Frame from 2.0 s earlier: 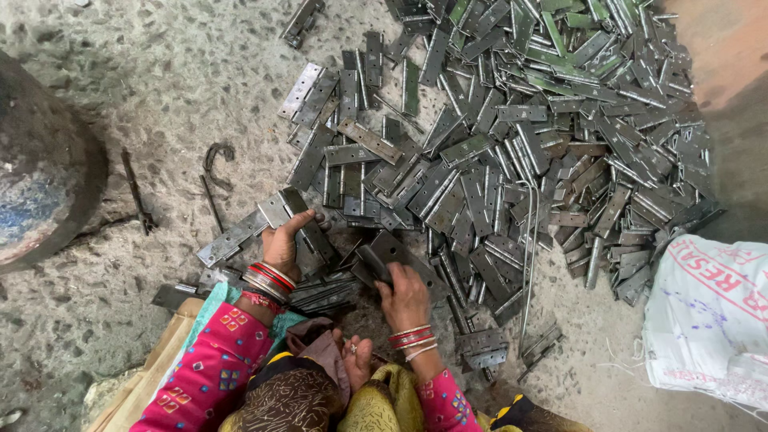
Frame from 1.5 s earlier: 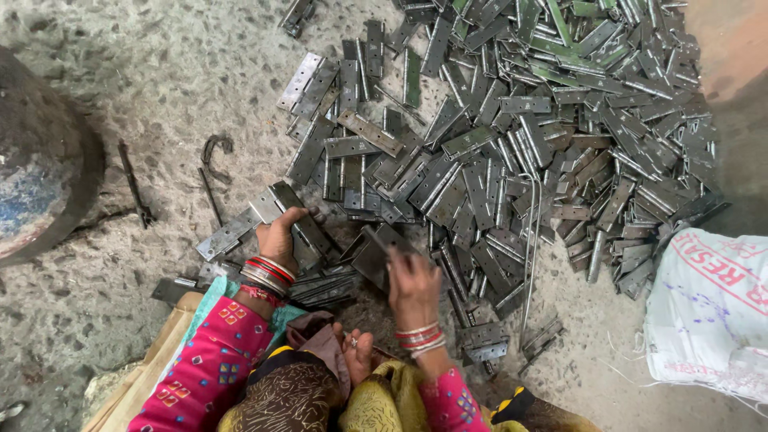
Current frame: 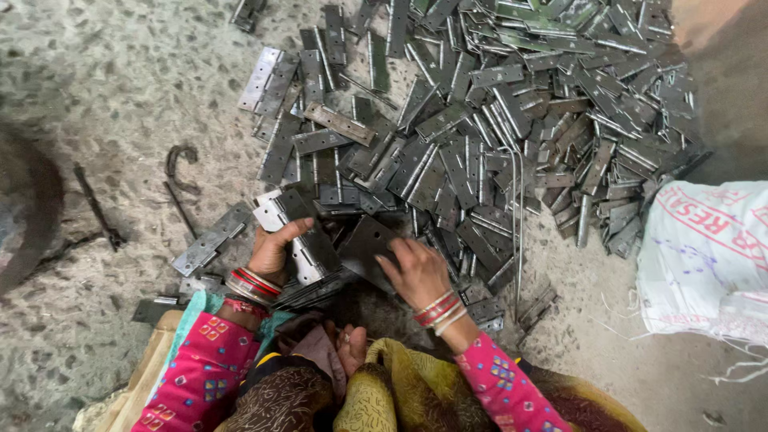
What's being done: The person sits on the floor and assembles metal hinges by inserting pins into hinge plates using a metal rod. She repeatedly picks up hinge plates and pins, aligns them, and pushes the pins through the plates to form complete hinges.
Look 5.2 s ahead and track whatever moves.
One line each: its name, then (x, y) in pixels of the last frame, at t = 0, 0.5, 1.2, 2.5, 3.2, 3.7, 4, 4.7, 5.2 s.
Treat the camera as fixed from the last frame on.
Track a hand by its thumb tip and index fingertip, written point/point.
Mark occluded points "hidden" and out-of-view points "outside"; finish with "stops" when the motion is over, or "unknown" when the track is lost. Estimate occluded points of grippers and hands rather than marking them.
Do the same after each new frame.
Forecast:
long steel bolt rod: (437, 244) (449, 256) (462, 284) (418, 290) (464, 273) (478, 262) (421, 286) (468, 252) (490, 252)
bunch of steel hinges: (298, 234) (319, 237) (367, 240) (402, 266) (404, 271) (408, 271) (407, 268) (404, 274) (359, 244)
left hand: (307, 223)/(303, 207) (325, 239)/(320, 220) (391, 255)/(383, 235) (414, 284)/(407, 243) (421, 281)/(411, 241) (417, 285)/(412, 245) (415, 288)/(414, 251) (412, 290)/(410, 246) (359, 237)/(362, 231)
right hand: (380, 257)/(393, 245) (454, 299)/(466, 288) (461, 309)/(474, 311) (432, 317)/(429, 300) (477, 321)/(468, 306) (490, 307)/(478, 296) (433, 319)/(432, 315) (480, 278)/(487, 282) (457, 278)/(463, 265)

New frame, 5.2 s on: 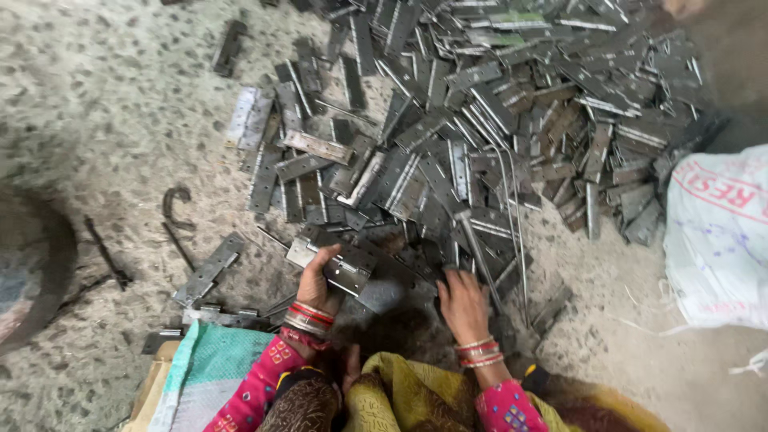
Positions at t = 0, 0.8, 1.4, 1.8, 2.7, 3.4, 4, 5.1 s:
bunch of steel hinges: hidden hidden (411, 246) (347, 272) (297, 262) (301, 270) (283, 254) (299, 201)
left hand: (332, 254)/(337, 247) (56, 207)/(95, 128) (317, 264)/(315, 254) (339, 274)/(339, 266) (300, 258)/(308, 247) (307, 259)/(311, 254) (283, 241)/(285, 240) (317, 209)/(305, 209)
right hand: (442, 286)/(447, 272) (424, 289)/(434, 260) (431, 276)/(438, 264) (372, 302)/(372, 281) (393, 247)/(433, 234) (427, 263)/(415, 264) (349, 230)/(340, 237) (320, 215)/(306, 170)

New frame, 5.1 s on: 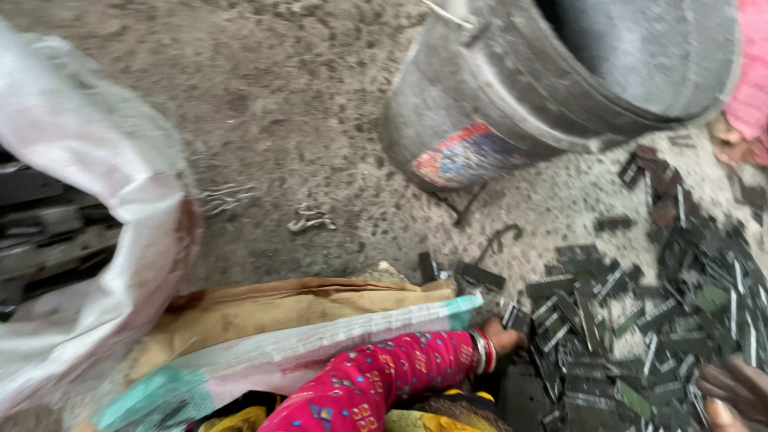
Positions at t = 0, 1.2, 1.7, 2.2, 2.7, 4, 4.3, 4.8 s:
bunch of steel hinges: (516, 319) (512, 332) (525, 336) (509, 327) (518, 322) (508, 321) (503, 319) (514, 326)
single steel hinge: (615, 414) (615, 414) (615, 414) (583, 383) (565, 348) (615, 379) stops
left hand: (524, 339)/(505, 323) (521, 328)/(524, 333) (532, 327)/(537, 333) (518, 331)/(522, 325) (531, 318)/(533, 325) (524, 324)/(522, 320) (519, 326)/(518, 320) (523, 312)/(530, 327)
right hand: (653, 398)/(665, 372) outside (570, 390)/(575, 393) (574, 387)/(562, 396) (561, 374)/(553, 374) (546, 366)/(547, 363) (543, 367)/(535, 362) (568, 373)/(567, 377)

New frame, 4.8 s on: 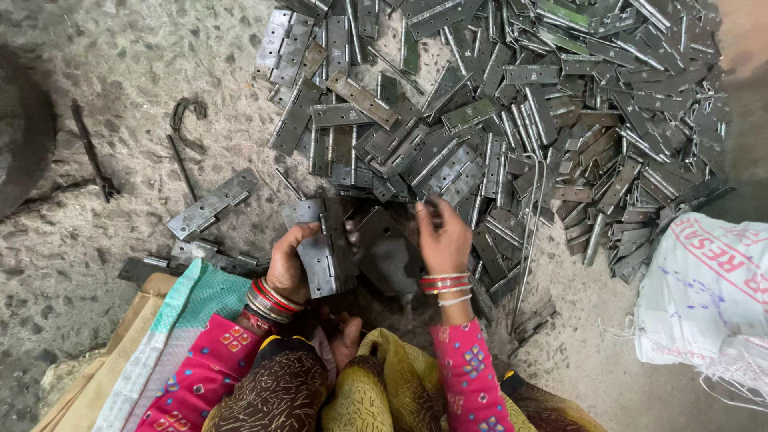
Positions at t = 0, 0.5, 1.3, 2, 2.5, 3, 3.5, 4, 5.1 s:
long steel bolt rod: (479, 292) (479, 292) (479, 292) (479, 292) (466, 271) (485, 261) (434, 278) (427, 285) (476, 292)
bunch of steel hinges: (322, 246) (316, 241) (312, 242) (324, 243) (343, 237) (409, 265) stops
left hand: (313, 223)/(341, 220) (322, 228)/(328, 220) (320, 229)/(322, 220) (325, 229)/(334, 215) (376, 254)/(365, 236) (421, 282)/(420, 238) (428, 285)/(425, 239) (420, 282)/(418, 237) (424, 279)/(419, 233)
right hand: (420, 205)/(426, 202) (458, 186)/(470, 185) (448, 195)/(479, 196) (379, 221)/(377, 214) (476, 305)/(489, 297) (493, 289)/(493, 296) (443, 314)/(445, 317) (439, 318)/(442, 316) (482, 332)/(470, 327)

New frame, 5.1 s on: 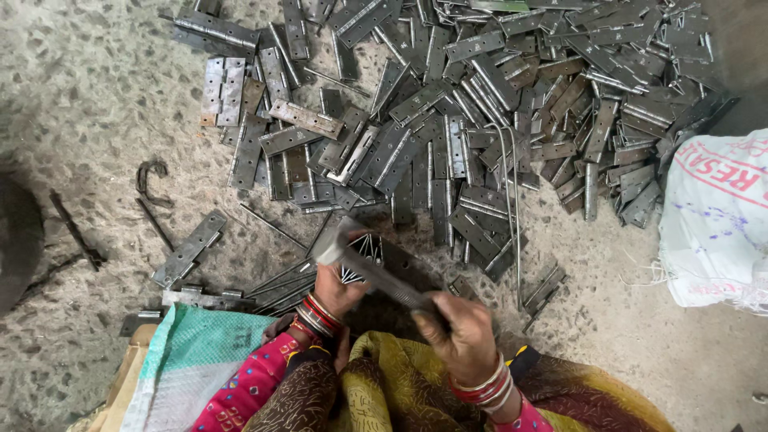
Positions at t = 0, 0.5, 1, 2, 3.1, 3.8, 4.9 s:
long steel bolt rod: (379, 276) (397, 245) (421, 252) (398, 262) stops
bunch of steel hinges: hidden hidden hidden hidden (358, 144) (322, 236) (290, 240)
right hand: (420, 313)/(418, 311) (425, 280)/(431, 286) (449, 267)/(460, 263) (422, 254)/(430, 244) (360, 162)/(382, 153) (338, 254)/(319, 260) (350, 148)/(381, 139)

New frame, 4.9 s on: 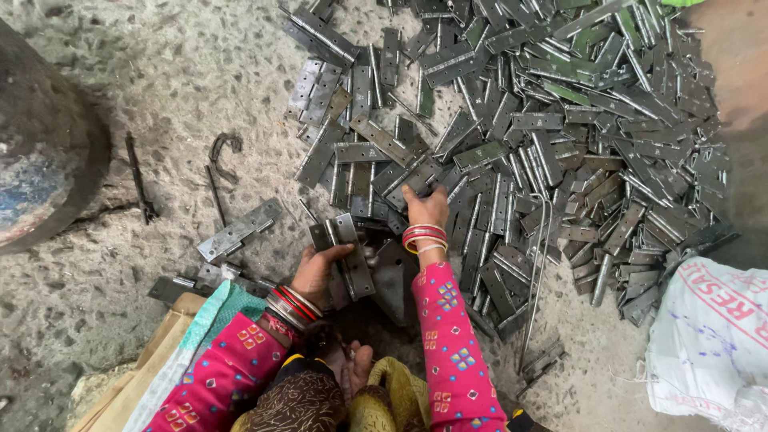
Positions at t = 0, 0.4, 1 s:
right hand: (408, 185)/(436, 184) (403, 243)/(404, 239) (384, 280)/(383, 268)

